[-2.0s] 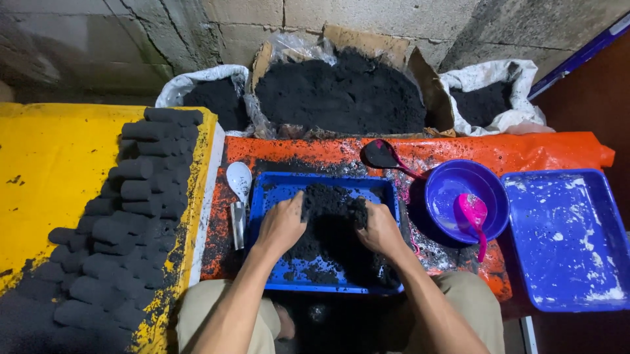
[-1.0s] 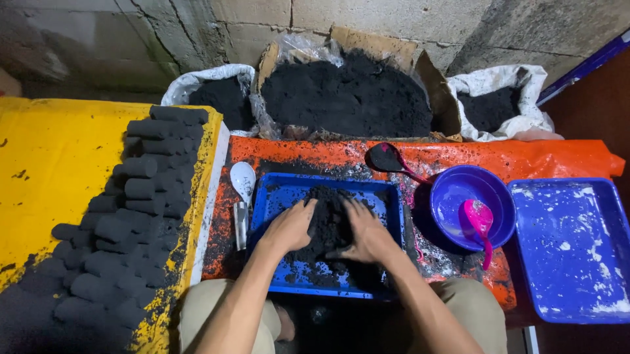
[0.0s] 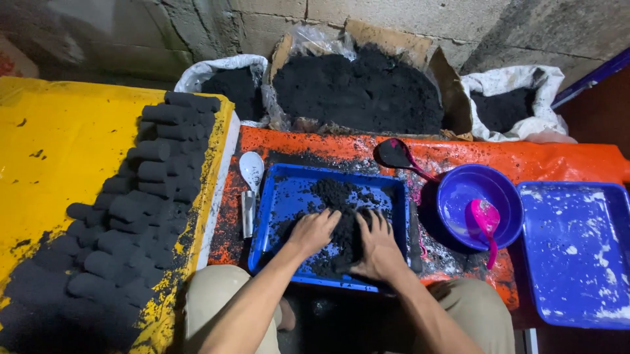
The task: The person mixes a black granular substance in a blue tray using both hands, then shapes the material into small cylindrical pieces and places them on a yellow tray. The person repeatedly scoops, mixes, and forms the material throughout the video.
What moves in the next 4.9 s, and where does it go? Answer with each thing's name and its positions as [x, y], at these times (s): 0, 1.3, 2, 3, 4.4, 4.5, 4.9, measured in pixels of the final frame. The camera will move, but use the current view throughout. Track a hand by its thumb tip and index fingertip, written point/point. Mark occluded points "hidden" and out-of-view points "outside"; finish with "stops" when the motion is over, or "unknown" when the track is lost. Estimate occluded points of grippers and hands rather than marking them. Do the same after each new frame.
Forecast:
black granular mixture: [343, 231] [344, 223] [343, 221] [344, 223] [329, 222] [330, 223] [342, 227]
left hand: [330, 227]/[338, 214] [316, 210]/[322, 184] [317, 201]/[323, 184] [314, 192]/[315, 180] [318, 184]/[310, 189] [317, 187]/[311, 191] [335, 252]/[331, 199]
right hand: [348, 273]/[355, 213] [371, 207]/[374, 185] [368, 211]/[368, 202] [383, 195]/[383, 204] [328, 235]/[326, 210] [336, 228]/[331, 217] [361, 225]/[367, 201]

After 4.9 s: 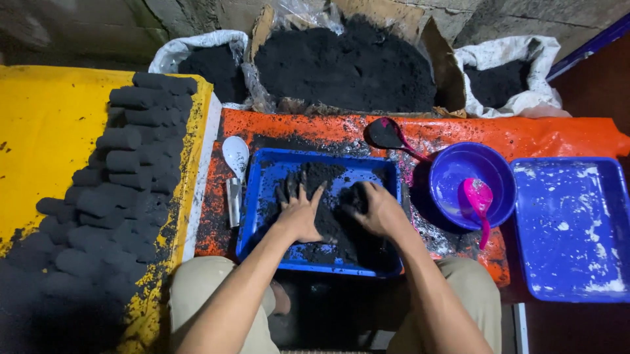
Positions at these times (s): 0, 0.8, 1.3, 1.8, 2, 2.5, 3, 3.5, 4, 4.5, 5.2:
black granular mixture: [333, 214] [343, 218] [339, 209] [338, 213] [337, 212] [334, 208] [330, 209] [321, 207] [320, 212] [316, 210] [325, 208]
left hand: [325, 241]/[321, 186] [326, 221]/[323, 222] [329, 190]/[330, 187] [316, 194]/[319, 179] [304, 185]/[308, 168] [307, 178]/[315, 160] [298, 183]/[308, 176] [291, 183]/[298, 167] [285, 189]/[289, 174] stops
right hand: [352, 212]/[358, 187] [357, 217]/[361, 209] [340, 196]/[340, 190] [361, 201]/[361, 183] [365, 200]/[361, 177] [360, 187]/[359, 165] [358, 200]/[354, 190] [334, 213]/[347, 171] [312, 220]/[307, 211] [324, 233]/[325, 201] [354, 194]/[354, 172]

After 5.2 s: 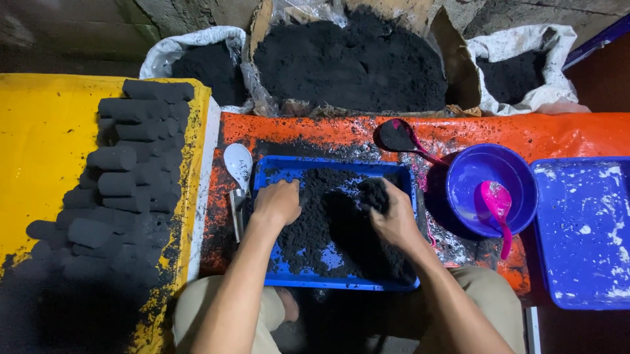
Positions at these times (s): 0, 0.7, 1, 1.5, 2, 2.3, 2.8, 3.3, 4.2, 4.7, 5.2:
black granular mixture: [337, 221] [343, 221] [343, 220] [339, 222] [348, 224] [344, 221] [342, 222] [345, 218] [340, 224] [343, 223] [343, 208]
left hand: [294, 202]/[292, 184] [304, 213]/[302, 191] [317, 217]/[312, 185] [355, 249]/[357, 203] [349, 212]/[359, 203] [331, 210]/[335, 191] [325, 266]/[315, 207] [347, 245]/[346, 186] [336, 232]/[336, 212] [339, 222]/[334, 219] [337, 209]/[332, 200]
right hand: [369, 207]/[368, 183] [371, 207]/[370, 196] [377, 212]/[376, 179] [383, 200]/[378, 184] [368, 251]/[378, 192] [351, 244]/[357, 203] [358, 284]/[385, 216] [344, 262]/[358, 194] [349, 250]/[351, 215] [344, 247]/[352, 217] [355, 232]/[359, 200]

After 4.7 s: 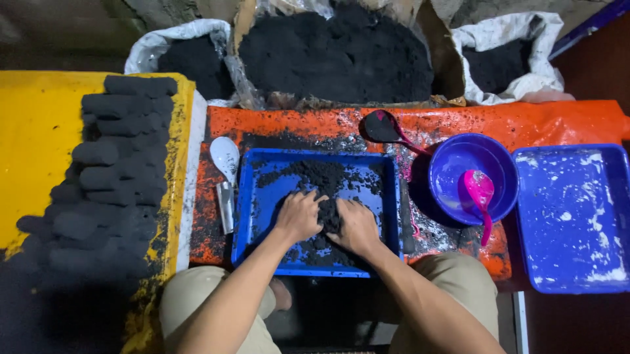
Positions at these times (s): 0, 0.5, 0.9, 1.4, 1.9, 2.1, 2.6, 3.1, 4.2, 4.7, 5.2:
black granular mixture: [327, 213] [326, 198] [326, 199] [331, 200] stops
left hand: [321, 212]/[317, 209] [317, 199]/[314, 191] [289, 202]/[304, 176] [305, 205]/[320, 181] [295, 201]/[309, 180] [294, 200]/[306, 171] [298, 199]/[307, 171] [291, 195]/[306, 172] [296, 187]/[305, 168] [300, 187]/[312, 154] [301, 182]/[309, 161]
right hand: [329, 236]/[336, 207] [338, 221]/[342, 190] [346, 205]/[355, 176] [353, 205]/[351, 177] [348, 201]/[352, 181] [349, 189]/[354, 175] [350, 206]/[349, 185] [352, 192]/[354, 180] [358, 188]/[359, 180] [347, 188]/[348, 180] [350, 192]/[346, 174]

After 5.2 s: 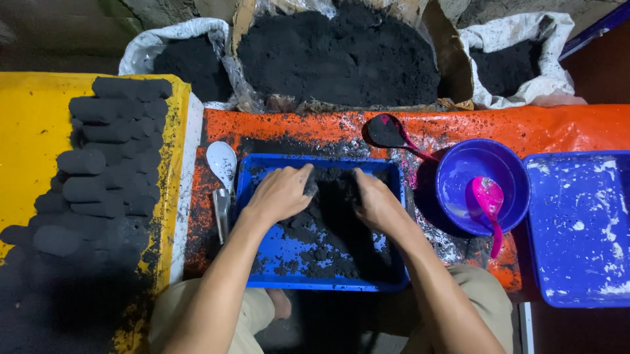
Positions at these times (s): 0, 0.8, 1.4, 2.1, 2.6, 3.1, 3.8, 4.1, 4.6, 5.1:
black granular mixture: [333, 214] [322, 218] [319, 225] [328, 230] [327, 230] [334, 235] [334, 227] [332, 225] stops
left hand: [302, 193]/[310, 169] [300, 186]/[306, 172] [313, 217]/[297, 175] [322, 255]/[323, 213] [307, 243]/[319, 221] [297, 237]/[299, 217] [293, 234]/[305, 205] [297, 223]/[308, 196] [308, 204]/[309, 195] [306, 204]/[304, 186]
right hand: [354, 203]/[350, 183] [323, 221]/[330, 168] [333, 229]/[327, 211] [343, 264]/[336, 214] [342, 236]/[334, 222] [365, 246]/[370, 218] [367, 237]/[378, 204] [349, 205]/[352, 207] [373, 202]/[368, 200] [379, 193]/[374, 188]

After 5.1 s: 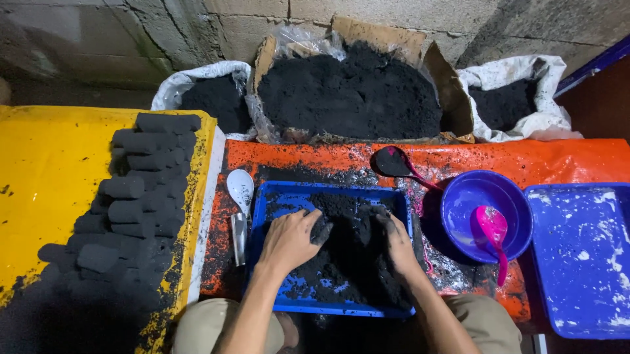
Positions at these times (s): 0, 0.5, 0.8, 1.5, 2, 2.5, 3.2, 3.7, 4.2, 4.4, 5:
left hand: [320, 229]/[319, 213] [314, 228]/[318, 216] [311, 232]/[315, 217] [311, 237]/[313, 218] [323, 230]/[318, 218] [307, 234]/[315, 219] [300, 241]/[308, 210] [300, 238]/[317, 212] [305, 236]/[316, 212] [301, 236]/[315, 210] [308, 267]/[308, 217]
right hand: [388, 222]/[383, 217] [367, 240]/[359, 230] [364, 242]/[359, 233] [368, 238]/[371, 222] [367, 240]/[365, 226] [378, 238]/[380, 223] [369, 247]/[368, 236] [313, 290]/[333, 220] [341, 259]/[326, 243] [343, 259]/[334, 238] [343, 256]/[340, 241]

